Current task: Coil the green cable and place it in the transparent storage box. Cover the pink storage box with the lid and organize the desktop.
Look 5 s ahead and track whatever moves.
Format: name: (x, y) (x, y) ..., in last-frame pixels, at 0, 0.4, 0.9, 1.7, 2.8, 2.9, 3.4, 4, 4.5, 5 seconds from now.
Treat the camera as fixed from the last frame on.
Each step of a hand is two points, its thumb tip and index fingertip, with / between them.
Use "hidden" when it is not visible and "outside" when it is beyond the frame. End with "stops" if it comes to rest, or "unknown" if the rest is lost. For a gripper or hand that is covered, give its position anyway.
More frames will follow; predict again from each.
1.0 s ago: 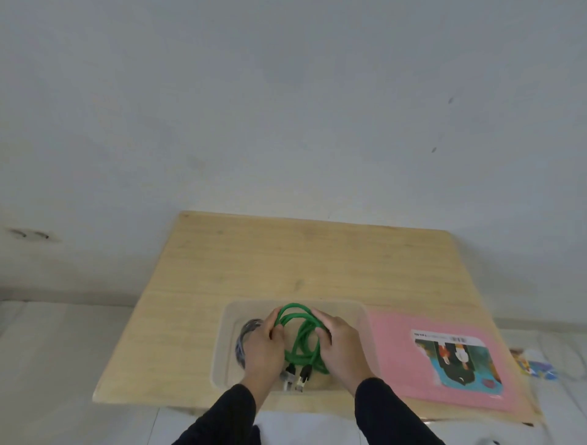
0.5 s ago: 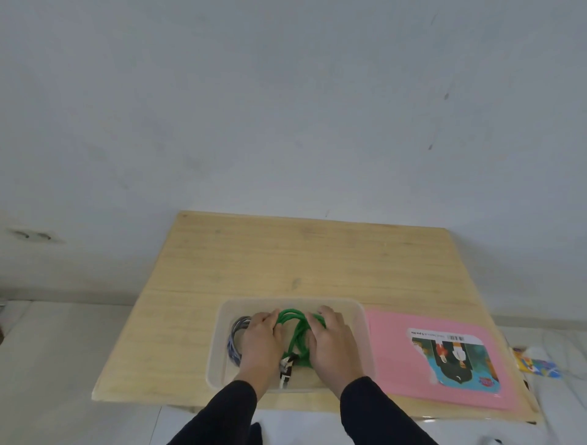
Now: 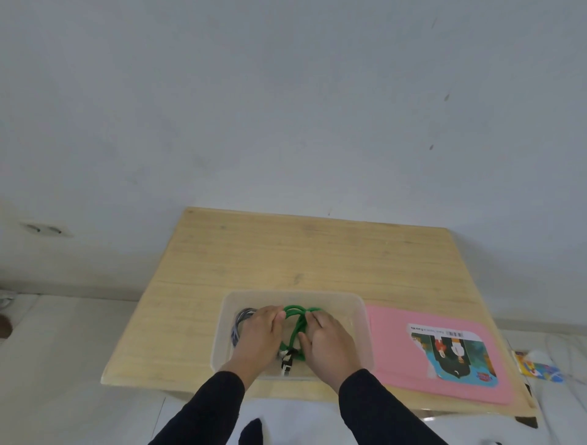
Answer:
coiled green cable: (299, 330) (294, 331) (304, 341) (304, 341) (304, 341) (304, 341) hidden hidden hidden hidden
pink lid with cartoon sticker: (437, 353) (437, 353) (437, 353) (439, 351) (409, 308) (367, 313) (292, 340) (292, 332) (292, 307) (302, 230)
transparent storage box: (293, 336) (293, 336) (293, 336) (293, 336) (293, 336) (293, 336) (292, 342) (292, 349) (292, 324) (303, 244)
left hand: (280, 309)/(284, 308) (284, 316)/(287, 310) (382, 337)/(380, 314) (394, 354)/(380, 337) (349, 312)/(337, 294) (306, 320)/(297, 303) (231, 351)/(228, 333) (233, 340)/(232, 317) (233, 316)/(234, 295) (254, 234)/(249, 222)
right hand: (301, 333)/(307, 316) (304, 331)/(306, 314) (394, 331)/(400, 311) (495, 374)/(498, 354) (471, 321)/(474, 298) (430, 323)/(434, 299) (351, 350)/(360, 328) (352, 346)/(358, 323) (353, 322)/(354, 302) (350, 239)/(350, 226)

